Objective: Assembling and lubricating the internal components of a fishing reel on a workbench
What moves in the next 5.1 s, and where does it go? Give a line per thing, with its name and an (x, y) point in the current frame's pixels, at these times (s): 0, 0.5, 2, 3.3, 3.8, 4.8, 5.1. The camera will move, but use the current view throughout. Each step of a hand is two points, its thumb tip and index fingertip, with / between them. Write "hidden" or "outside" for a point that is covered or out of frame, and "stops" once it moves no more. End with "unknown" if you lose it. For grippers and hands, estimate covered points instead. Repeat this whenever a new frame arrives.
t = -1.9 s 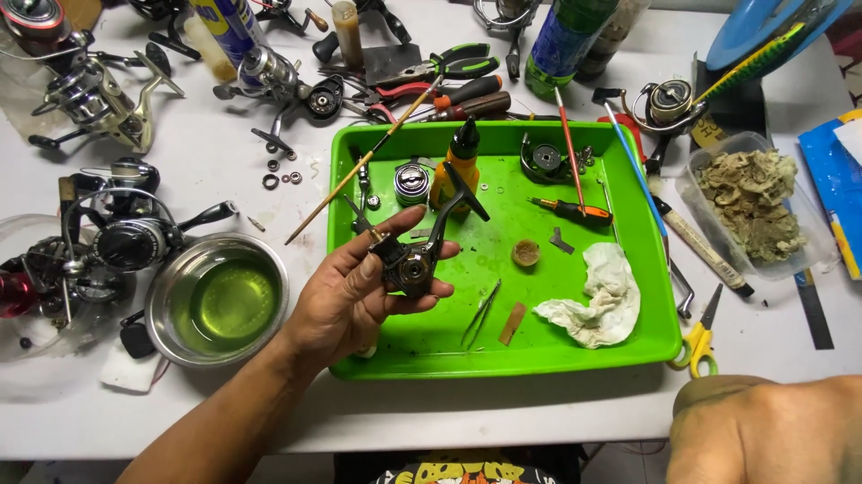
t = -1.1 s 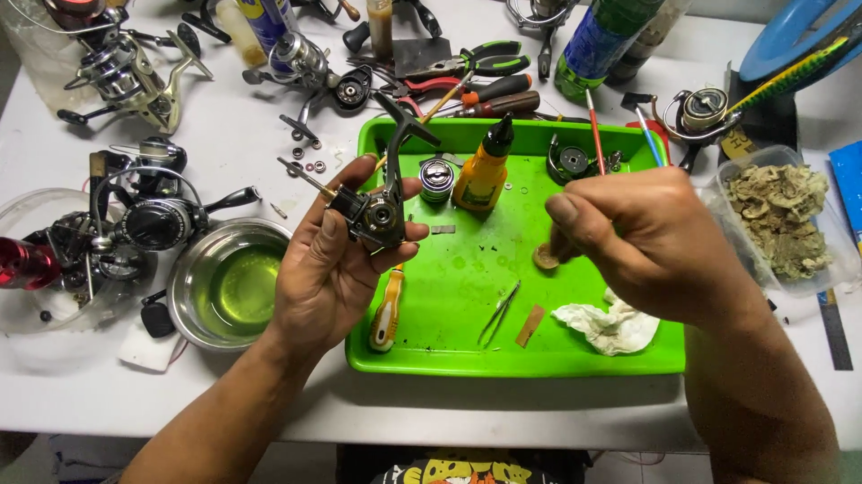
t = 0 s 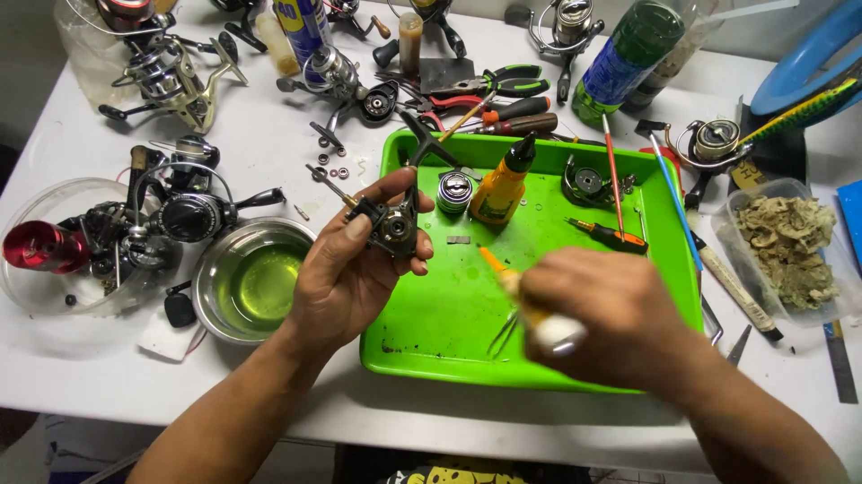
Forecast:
black fishing reel body: (396, 226) (428, 248) (441, 258) (452, 271) (456, 272) (443, 263) (445, 265)
large yellow screwdriver with white end: (528, 304) (576, 277) (560, 300) (553, 298) (555, 303) (560, 293) (567, 289)
left hand: (364, 226)/(409, 178) (420, 257)/(438, 211) (461, 279)/(453, 206) (461, 291)/(456, 215) (467, 295)/(466, 219) (462, 287)/(452, 205) (463, 287)/(459, 209)
right hand: (518, 314)/(515, 287) (592, 314)/(581, 272) (578, 323)/(565, 299) (547, 308)/(546, 294) (550, 302)/(556, 318) (555, 311)/(559, 286) (568, 309)/(562, 279)

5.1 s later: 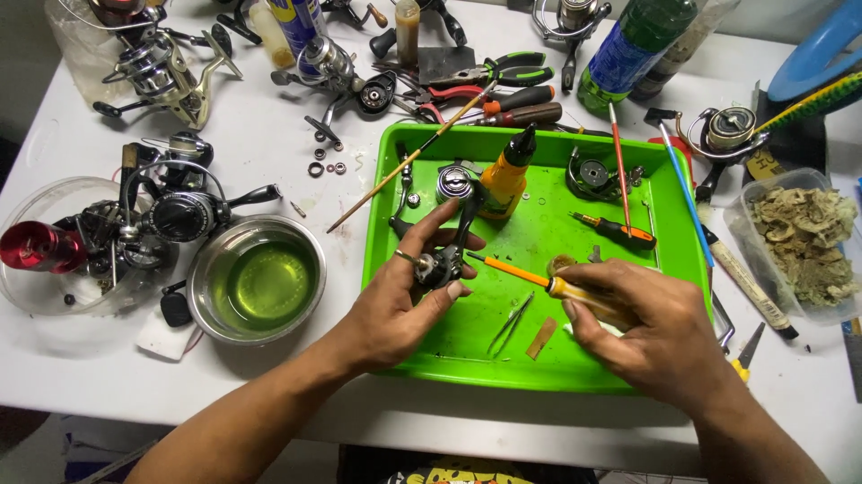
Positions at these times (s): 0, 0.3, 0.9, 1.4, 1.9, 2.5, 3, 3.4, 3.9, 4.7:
right hand: (568, 308)/(562, 277) (564, 313)/(558, 281) (561, 316)/(556, 286) (564, 310)/(552, 276) (558, 310)/(546, 282) (545, 298)/(546, 280) (533, 318)/(543, 278) (535, 314)/(546, 279) (549, 314)/(553, 255) (599, 288)/(604, 246)

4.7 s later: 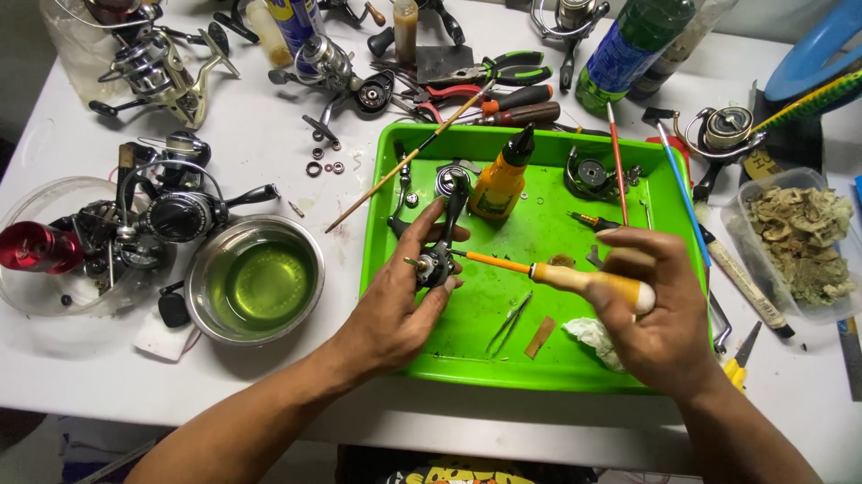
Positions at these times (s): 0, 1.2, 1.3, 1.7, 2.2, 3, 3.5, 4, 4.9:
black fishing reel body: (436, 262) (435, 260) (435, 261) (440, 267) (461, 282) (457, 283) (457, 282) (458, 285) (429, 272)
large yellow screwdriver with white end: (562, 277) (562, 265) (563, 267) (597, 276) (594, 277) (495, 292) (506, 285) (493, 301) (573, 308)
left hand: (454, 279)/(443, 200) (453, 279)/(442, 196) (453, 279)/(441, 198) (460, 287)/(449, 200) (454, 309)/(456, 228) (447, 311)/(453, 226) (461, 311)/(460, 222) (470, 309)/(462, 223) (445, 288)/(439, 259)
right hand: (597, 287)/(602, 245) (585, 291)/(605, 249) (590, 289)/(600, 261) (624, 285)/(640, 253) (564, 297)/(557, 289) (473, 289)/(480, 277) (480, 289)/(487, 279) (478, 297)/(485, 280) (589, 330)/(590, 293)

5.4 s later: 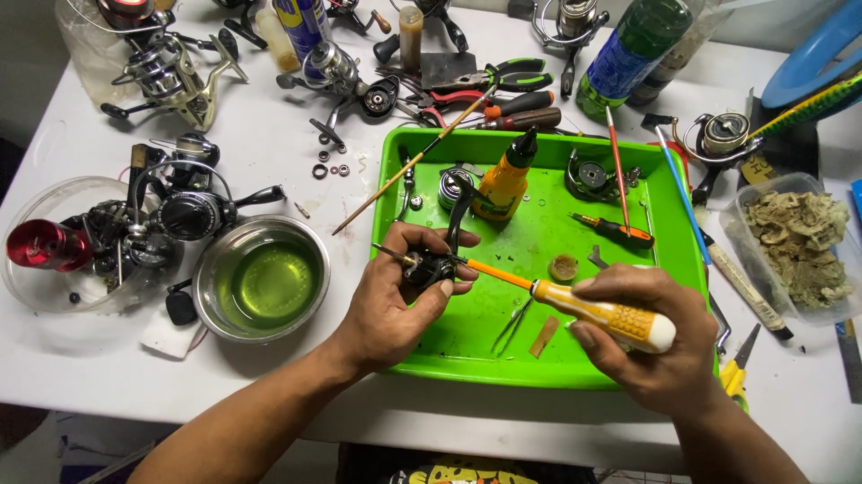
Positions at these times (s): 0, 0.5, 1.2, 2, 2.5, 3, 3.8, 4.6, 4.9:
black fishing reel body: (431, 269) (432, 271) (431, 271) (432, 272) (430, 272) (433, 274) (440, 284) stops
large yellow screwdriver with white end: (566, 298) (563, 300) (566, 292) (566, 280) (570, 279) (580, 276) (591, 285) stops
left hand: (449, 283)/(441, 255) (450, 286)/(442, 259) (449, 285)/(444, 259) (450, 286)/(450, 259) (449, 285)/(452, 258) (465, 285)/(463, 270) (472, 291)/(473, 286) (474, 297)/(475, 293) (475, 298)/(481, 278)
right hand: (577, 327)/(586, 288) (585, 325)/(595, 282) (590, 313)/(603, 268) (595, 308)/(610, 260) (612, 287)/(609, 266) (630, 273)/(618, 263) (636, 286)/(631, 269) (603, 308)/(592, 276) (610, 305)/(600, 271)

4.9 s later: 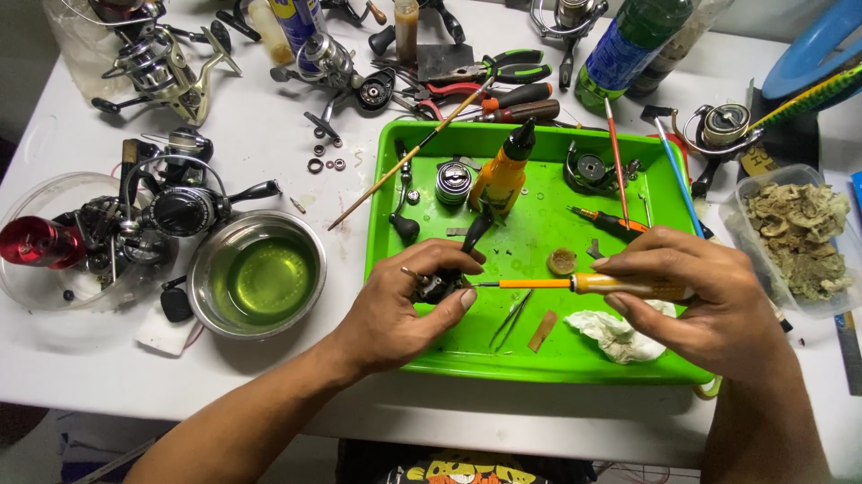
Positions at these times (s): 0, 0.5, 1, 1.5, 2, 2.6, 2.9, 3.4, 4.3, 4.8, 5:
black fishing reel body: (442, 282) (438, 264) (438, 264) (437, 265) (437, 265) (437, 265) (438, 265) (447, 266) (449, 269) (440, 260) (434, 257)
large yellow screwdriver with white end: (593, 284) (692, 244) (636, 247) (628, 247) (632, 248) (639, 248) (646, 248) (630, 282) (581, 302) (570, 287) (564, 277)
left hand: (472, 293)/(478, 273) (451, 282)/(468, 247) (450, 280)/(467, 246) (451, 281)/(467, 248) (451, 282)/(468, 249) (452, 281)/(468, 249) (452, 282)/(468, 249) (456, 286)/(464, 219) (460, 289)/(448, 198) (454, 281)/(438, 191) (449, 277)/(430, 189)
right hand: (608, 298)/(599, 265) (706, 239)/(734, 220) (639, 245)/(662, 229) (627, 247)/(650, 228) (633, 246)/(655, 228) (638, 244)/(664, 229) (649, 241)/(673, 228) (667, 298)/(707, 272) (601, 329)/(638, 302) (593, 323)/(632, 277) (599, 312)/(625, 275)

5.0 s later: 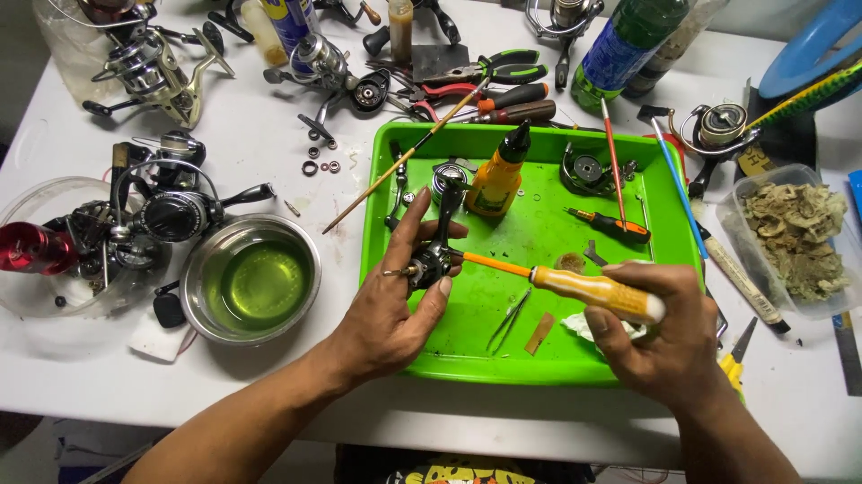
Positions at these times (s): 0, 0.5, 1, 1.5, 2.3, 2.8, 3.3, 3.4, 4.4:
large yellow screwdriver with white end: (562, 281) (545, 276) (540, 266) (549, 271) (554, 271) (553, 263) (554, 267) (551, 266) (551, 284)
left hand: (446, 282)/(426, 194) (438, 273)/(410, 186) (438, 272)/(407, 186) (443, 279)/(401, 192) (450, 290)/(400, 198) (449, 284)/(396, 190) (450, 289)/(397, 197) (449, 287)/(396, 196) (458, 297)/(412, 202)
right hand: (597, 316)/(623, 278) (600, 305)/(604, 300) (592, 286)/(596, 260) (610, 288)/(611, 284) (629, 281)/(608, 292) (614, 286)/(617, 265) (627, 283)/(602, 294) (628, 279)/(593, 273) (543, 298)/(561, 277)

